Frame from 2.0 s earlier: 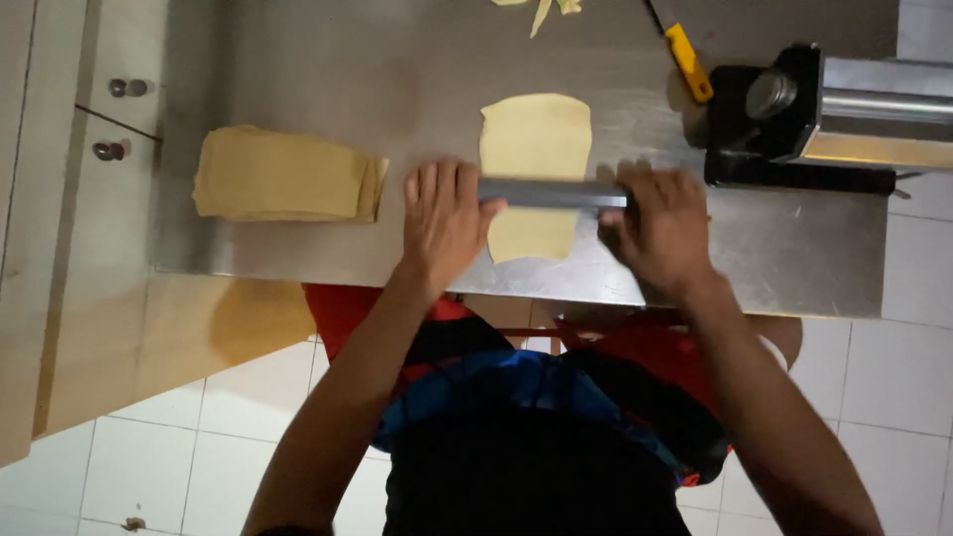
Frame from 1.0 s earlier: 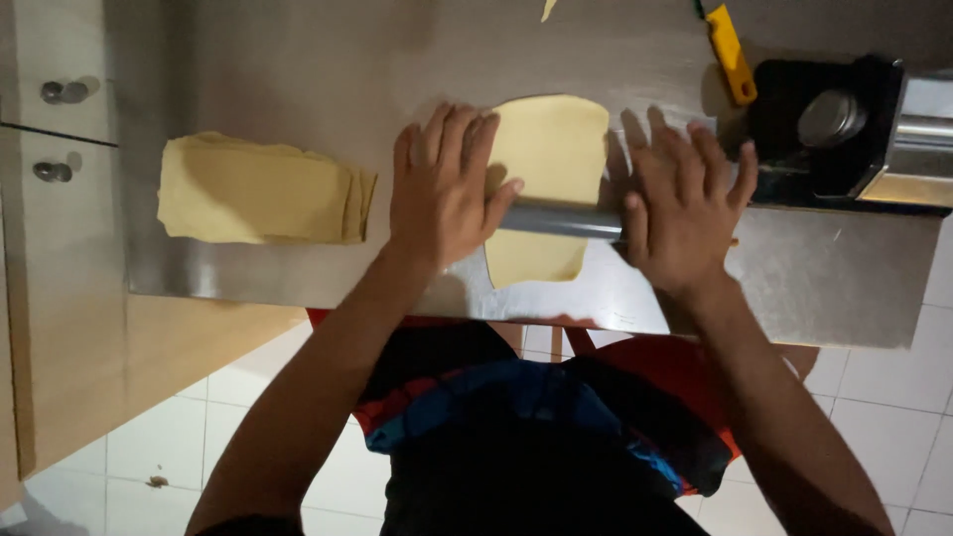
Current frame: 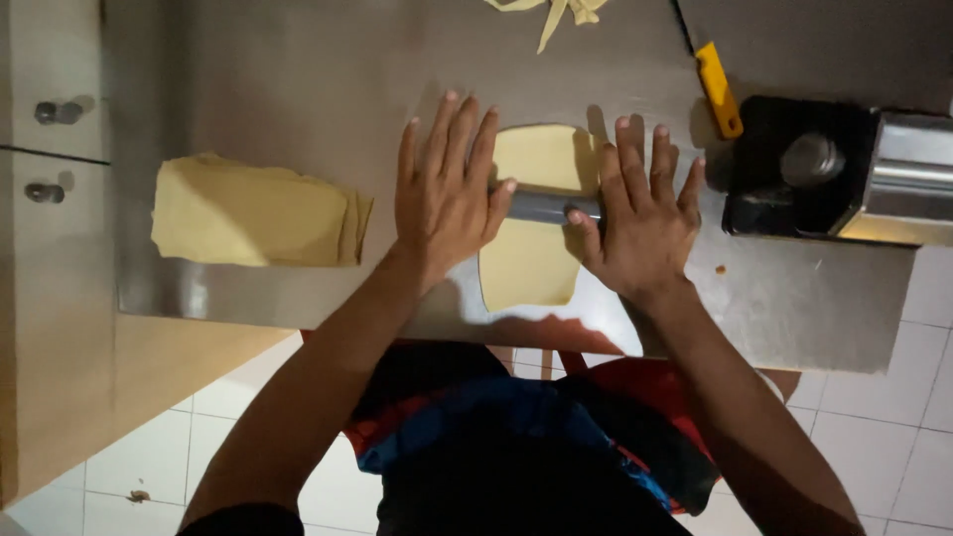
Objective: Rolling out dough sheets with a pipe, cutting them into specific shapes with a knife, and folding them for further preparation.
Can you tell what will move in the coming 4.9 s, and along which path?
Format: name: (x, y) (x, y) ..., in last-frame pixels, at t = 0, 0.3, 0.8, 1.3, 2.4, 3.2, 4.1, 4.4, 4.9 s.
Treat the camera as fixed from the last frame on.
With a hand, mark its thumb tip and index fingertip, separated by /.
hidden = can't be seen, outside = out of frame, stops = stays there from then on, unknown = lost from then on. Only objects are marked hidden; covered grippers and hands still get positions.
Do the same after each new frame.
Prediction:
gray rolling pipe: (546, 208) (548, 175) (548, 146) (548, 137) (547, 163) (536, 244) (542, 297) (636, 172) (670, 166)
left hand: (514, 177)/(496, 113) (510, 116)/(489, 48) (500, 78)/(479, 40) (504, 101)/(485, 38) (503, 200)/(472, 146) (465, 285)/(460, 243) (476, 344)/(453, 294) (452, 317)/(401, 285) (503, 217)/(470, 169)
right hand: (572, 213)/(603, 141) (588, 129)/(620, 48) (584, 161)/(600, 111) (580, 123)/(601, 55) (595, 197)/(615, 151) (601, 277)/(606, 227) (617, 345)/(608, 310) (651, 315)/(684, 282) (666, 273)/(704, 245)

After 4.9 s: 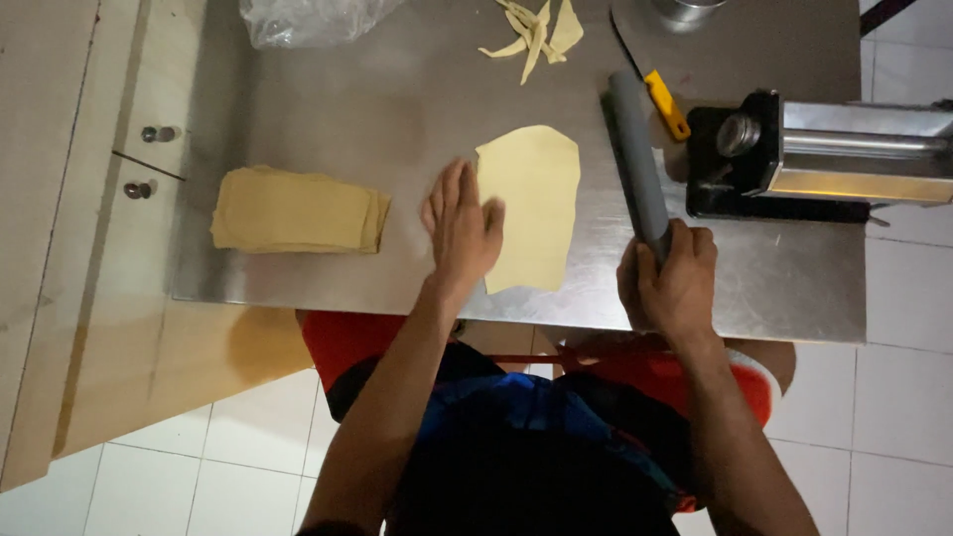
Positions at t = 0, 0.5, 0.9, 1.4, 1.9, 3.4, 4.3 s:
single dough sheet: (530, 208) (531, 210) (533, 220) (515, 237) (508, 221) (485, 256) (460, 268)
left hand: (499, 204)/(470, 166) (513, 152)/(502, 140) (533, 163)/(526, 158) (446, 159)/(435, 150) (454, 211)/(503, 199) (296, 199)/(233, 175) (237, 175)/(224, 197)
right hand: (642, 248)/(671, 222) (641, 248)/(671, 220) (633, 252)/(676, 211) (551, 253)/(542, 249) (487, 284)/(504, 276) (557, 212)/(453, 207) (486, 214)/(425, 234)

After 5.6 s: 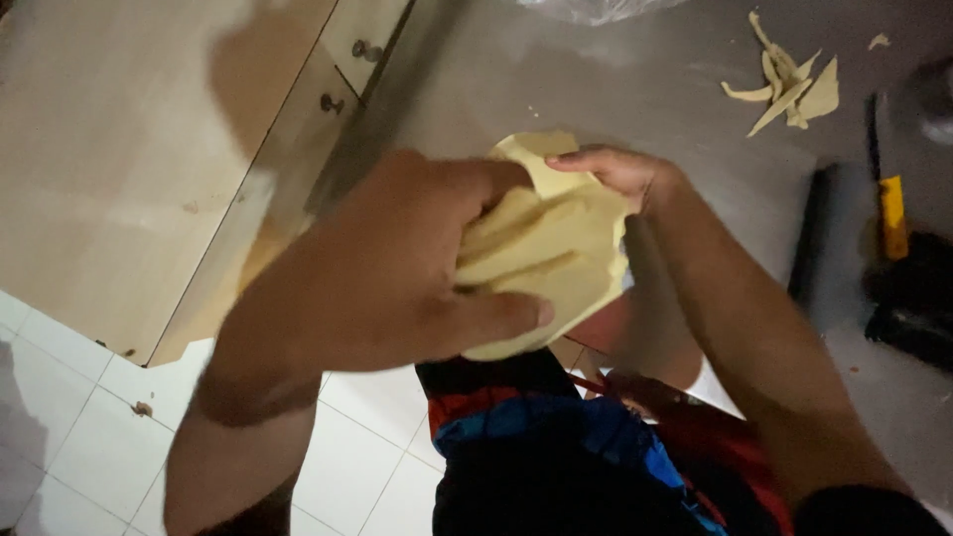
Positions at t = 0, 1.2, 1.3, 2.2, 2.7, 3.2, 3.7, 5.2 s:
single dough sheet: (545, 158) hidden hidden hidden hidden (546, 208) (539, 196) (704, 313)
stack of dough sheets: (536, 265) (546, 137) (566, 125) (537, 193) (540, 198) (637, 114) (624, 117) (624, 117)
yellow-handled knife: (890, 186) (890, 186) (890, 186) (890, 186) (890, 186) (890, 186) (890, 186) (882, 277)
left hand: (544, 313)/(515, 266) (567, 175)/(555, 88) (578, 167)/(576, 56) (500, 167)/(488, 157) (494, 170)/(481, 158) (589, 87)/(585, 71) (487, 180)/(457, 166) (723, 264)/(714, 249)
right hand: (548, 165)/(526, 185) (615, 208)/(606, 201) (594, 193)/(576, 181) (597, 224)/(596, 210) (597, 230)/(601, 213) (674, 151)/(685, 135) (823, 310)/(857, 291) (885, 274)/(898, 273)

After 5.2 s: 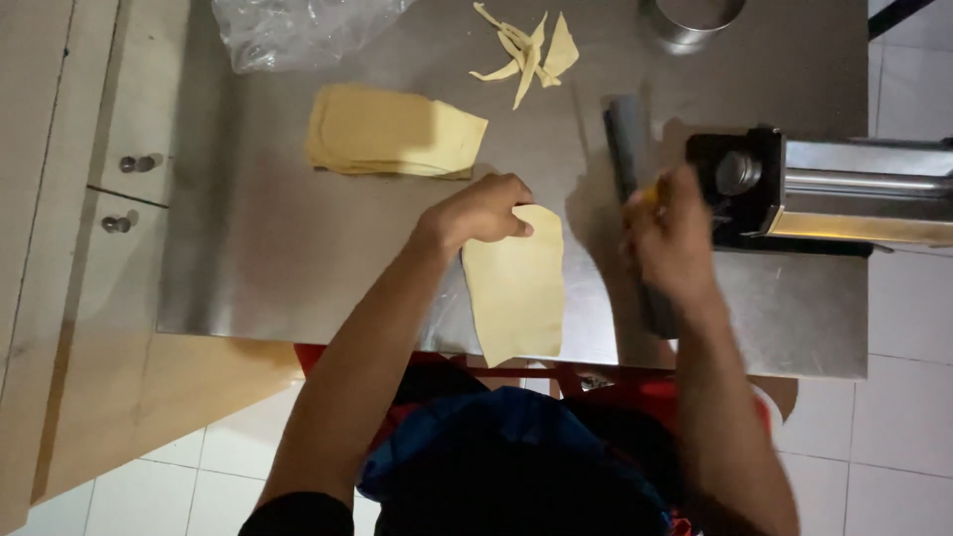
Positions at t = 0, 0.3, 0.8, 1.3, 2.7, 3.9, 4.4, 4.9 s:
single dough sheet: (515, 284) (519, 287) (520, 273) (517, 239) stops
yellow-handled knife: (649, 195) (588, 227) (599, 213) (599, 188) (569, 323) (609, 361) (495, 239) (478, 235)
left hand: (528, 231)/(523, 219) (534, 231)/(541, 213) (488, 235)/(480, 232) (479, 187)/(472, 176) (547, 217)/(558, 178) (537, 115)/(538, 96) (432, 181)/(454, 154) (450, 167)/(447, 144)
right hand: (637, 194)/(647, 189) (553, 245)/(568, 221) (562, 223)/(573, 203) (579, 196)/(595, 174) (566, 366)/(576, 360) (605, 383)/(595, 350) (504, 253)/(500, 235) (494, 259)/(491, 236)

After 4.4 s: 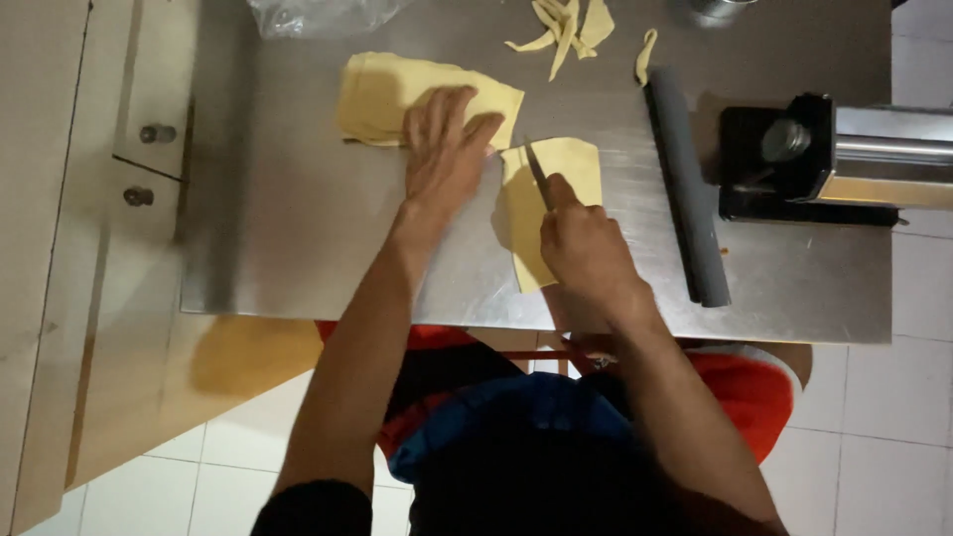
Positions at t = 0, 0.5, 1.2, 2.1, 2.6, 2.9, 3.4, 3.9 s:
yellow-handled knife: (549, 205) (527, 203) (517, 184) (529, 282) (559, 369) (597, 358) (651, 325) (661, 279)
left hand: (470, 152)/(497, 123) (490, 137)/(492, 111) (483, 147)/(502, 136) (495, 152)/(507, 132) (491, 172)/(498, 167) (500, 181)/(508, 152) (502, 172)/(502, 171) (469, 156)/(468, 157)
right hand: (558, 221)/(552, 203) (545, 228)/(539, 205) (542, 222)/(533, 199) (551, 334)/(540, 278) (574, 423)/(561, 361) (604, 390)/(591, 336) (652, 353)/(648, 299) (648, 292)/(656, 264)

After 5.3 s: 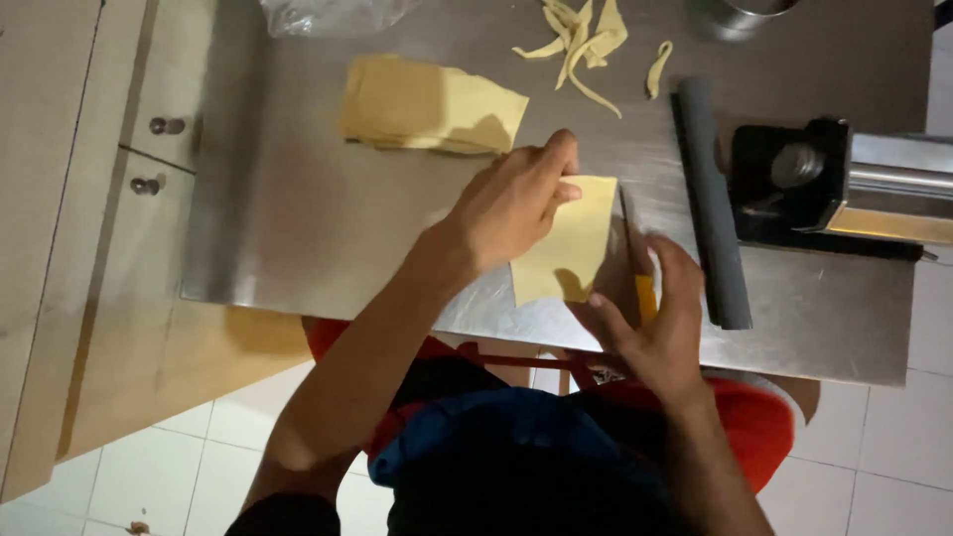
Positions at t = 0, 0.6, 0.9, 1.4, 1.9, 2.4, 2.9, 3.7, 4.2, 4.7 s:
single dough sheet: (564, 241) (347, 199) (348, 205) (335, 198) (335, 198) (335, 198) (335, 198) hidden hidden hidden
stack of dough sheets: (432, 107) (432, 107) (432, 107) (427, 105) (425, 106) (432, 104) (410, 136) (342, 200) (339, 200) (353, 203)
yellow-handled knife: (643, 278) (571, 293) stops
left hand: (573, 195)/(565, 180) (276, 172)/(274, 177) (285, 175)/(255, 153) (383, 209)/(339, 164) (383, 209)/(339, 164) (386, 209)/(338, 163) (306, 189)/(311, 168) (277, 199)/(275, 188) (272, 200)/(264, 192) (329, 180)/(311, 146)
right hand: (592, 300)/(651, 238) (390, 202)/(394, 199) (406, 204)/(410, 199) (397, 135)/(428, 90) (391, 134)/(435, 95) (391, 114)/(424, 98) (373, 143)/(396, 139) (326, 191)/(330, 193) (327, 185)/(343, 187) (356, 251)/(344, 189)

